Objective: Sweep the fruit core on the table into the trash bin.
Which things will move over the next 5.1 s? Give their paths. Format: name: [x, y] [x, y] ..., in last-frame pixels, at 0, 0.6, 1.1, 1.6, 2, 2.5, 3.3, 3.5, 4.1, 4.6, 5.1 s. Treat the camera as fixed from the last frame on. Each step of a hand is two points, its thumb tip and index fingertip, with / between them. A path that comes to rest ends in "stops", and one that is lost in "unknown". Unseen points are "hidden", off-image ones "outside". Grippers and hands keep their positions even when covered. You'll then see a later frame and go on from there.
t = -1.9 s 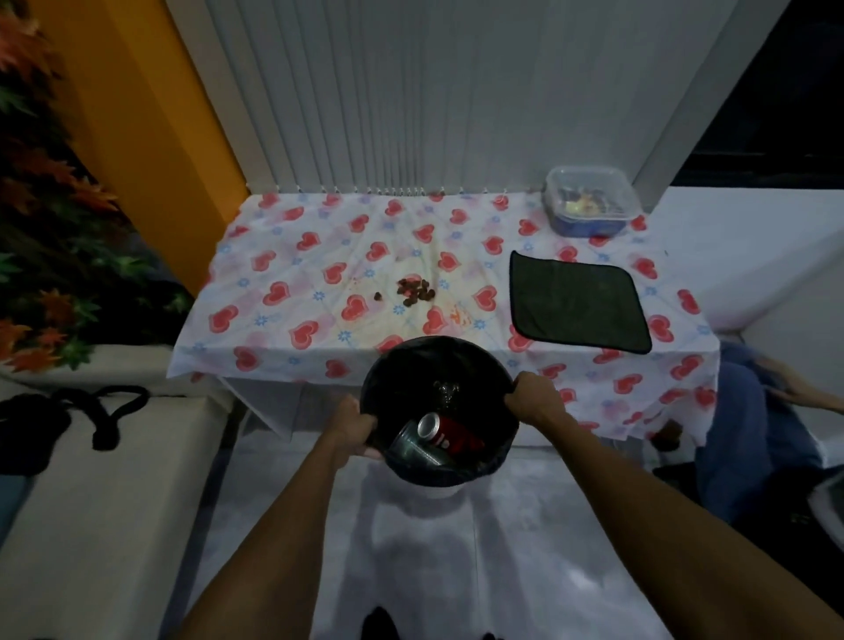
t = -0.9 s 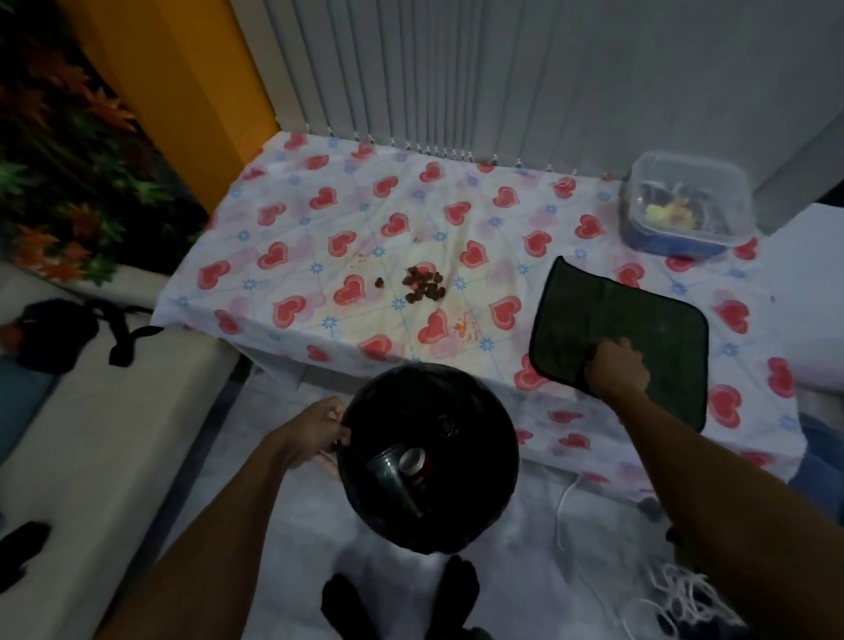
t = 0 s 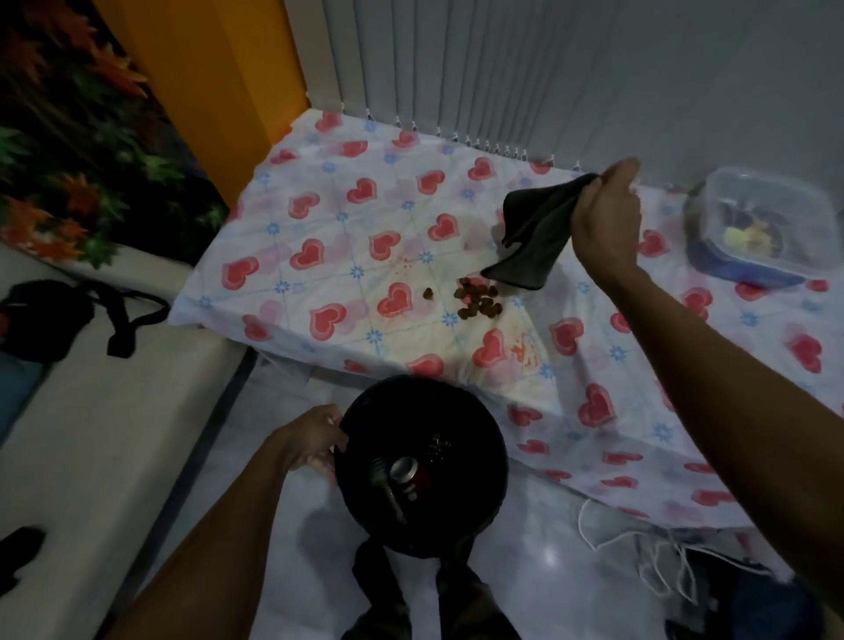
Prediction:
black round trash bin: [421, 466] [425, 437] [432, 439] [432, 439] [429, 444] [423, 449] [407, 433] [407, 434] [408, 454] [398, 460] [416, 457]
dark green rag: [537, 232] [522, 258] [516, 259] [491, 294] [477, 323] [466, 352] [442, 300] [445, 323] [448, 419] [425, 442] [450, 463]
left hand: [343, 451]/[341, 436] [349, 436]/[345, 422] [359, 438]/[353, 426] [357, 439]/[355, 424] [359, 438]/[359, 424] [358, 440]/[359, 424] [330, 432]/[331, 416] [333, 433]/[331, 417] [341, 448]/[344, 434] [338, 456]/[338, 442] [360, 471]/[353, 459]
right hand: [597, 175]/[605, 172] [476, 259]/[487, 253] [472, 267]/[473, 256] [458, 315]/[458, 309] [438, 356]/[434, 345] [427, 376]/[418, 358] [419, 298]/[428, 288] [417, 324]/[421, 315] [400, 426]/[394, 406] [439, 421]/[435, 404] [475, 450]/[472, 455]

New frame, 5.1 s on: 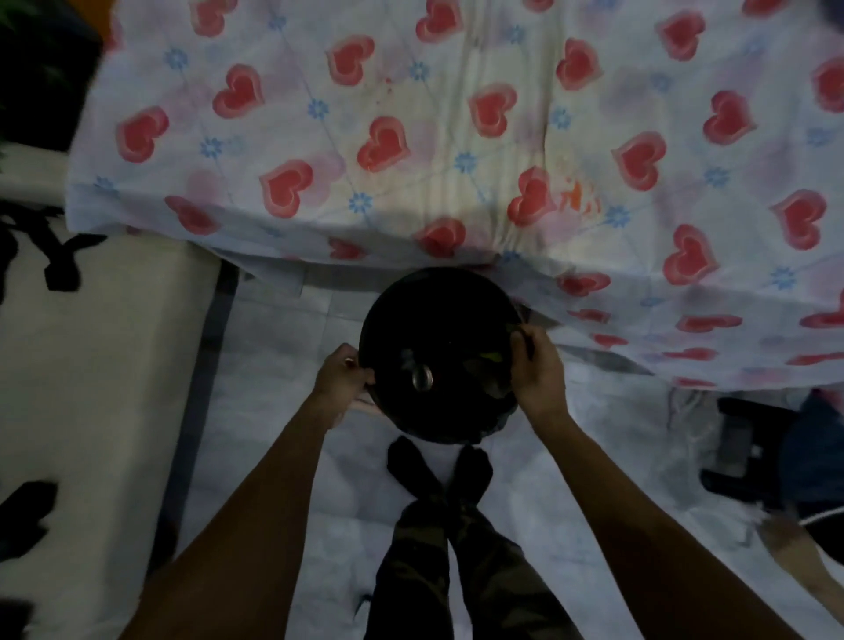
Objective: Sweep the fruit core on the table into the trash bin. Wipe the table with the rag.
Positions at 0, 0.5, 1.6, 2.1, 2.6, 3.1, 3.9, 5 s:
black round trash bin: [440, 355] [428, 377] [427, 349] [417, 356] stops
dark green rag: [485, 356] [459, 368] [449, 359] [461, 362] [496, 334] [460, 128] [391, 152] [741, 229]
left hand: [375, 381]/[363, 369] [389, 394]/[374, 371] [399, 346]/[374, 322] [417, 329]/[386, 301] [377, 248]/[326, 214] [318, 169]/[290, 160] [297, 165]/[297, 116] [311, 151]/[291, 116]
right hand: [517, 337]/[512, 344] [493, 365]/[487, 369] [465, 345]/[459, 344] [473, 329]/[466, 332] [547, 233]/[534, 251] outside/[520, 17] [329, 184]/[331, 155] [694, 257]/[729, 234]

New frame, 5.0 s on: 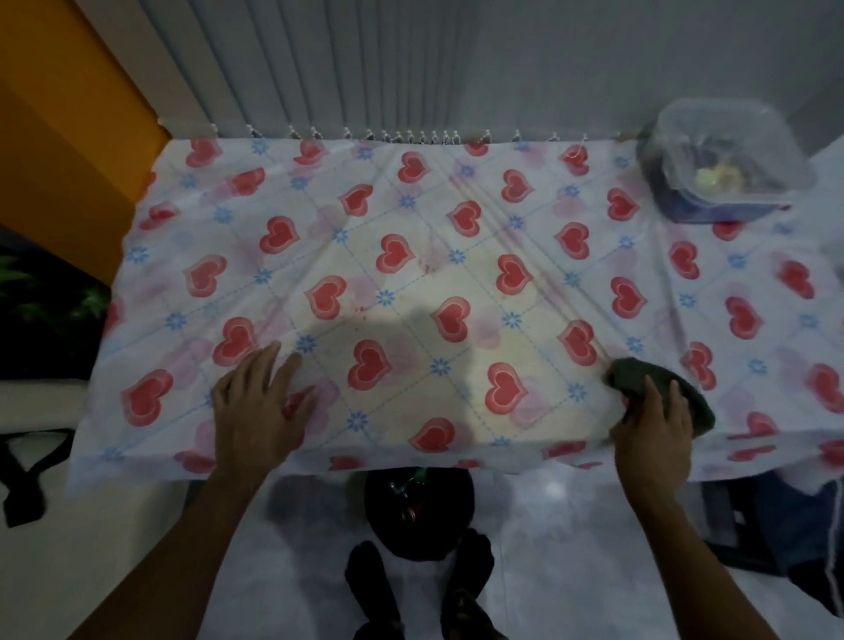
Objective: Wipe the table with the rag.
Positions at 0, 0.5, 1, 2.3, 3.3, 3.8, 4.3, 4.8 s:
dark green rag: [659, 391] [299, 325] [342, 307] [561, 389] [363, 310] [442, 288] [535, 337] [585, 400]
left hand: [312, 391]/[288, 359] [308, 397]/[276, 352] [313, 392]/[291, 357] [311, 394]/[289, 361] [390, 367]/[342, 343] [401, 374]/[343, 334] [402, 378]/[342, 335] [401, 384]/[341, 342]
right hand: [633, 416]/[652, 393] [286, 356]/[297, 311] [334, 323]/[345, 292] [547, 421]/[579, 395] [337, 324]/[344, 296] [444, 305]/[455, 287] [531, 356]/[562, 331] [572, 428]/[609, 401]

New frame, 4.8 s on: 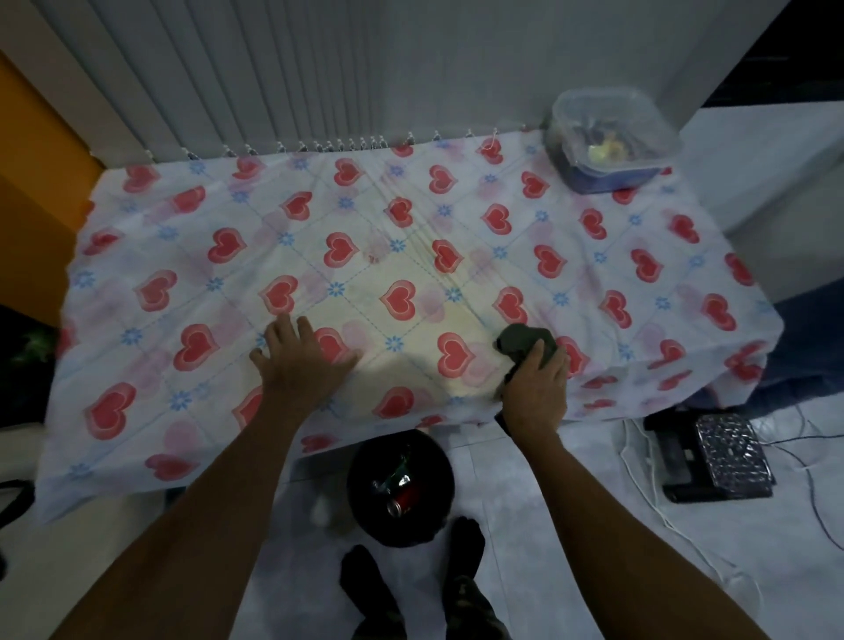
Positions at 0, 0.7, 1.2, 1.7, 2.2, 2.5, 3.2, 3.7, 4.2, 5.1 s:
dark green rag: [524, 351] [534, 358] [567, 360] [680, 321] [770, 315] [667, 260] [750, 196] [732, 125] [704, 253] [712, 285]
left hand: [359, 362]/[298, 334] [392, 336]/[344, 286] [505, 267]/[497, 246] [589, 121]/[561, 199] outside/[739, 108] [709, 54]/[694, 82] [643, 145]/[660, 120] [596, 87]/[603, 88] [604, 317]/[597, 319] [659, 180]/[631, 152]
right hand: [517, 377]/[543, 349] [532, 370]/[557, 325] [506, 318]/[509, 279] [655, 198]/[607, 214] [697, 144]/[719, 124] [667, 119]/[684, 120] outside [834, 65]/[797, 68] [749, 281]/[737, 292] [725, 180]/[711, 168]

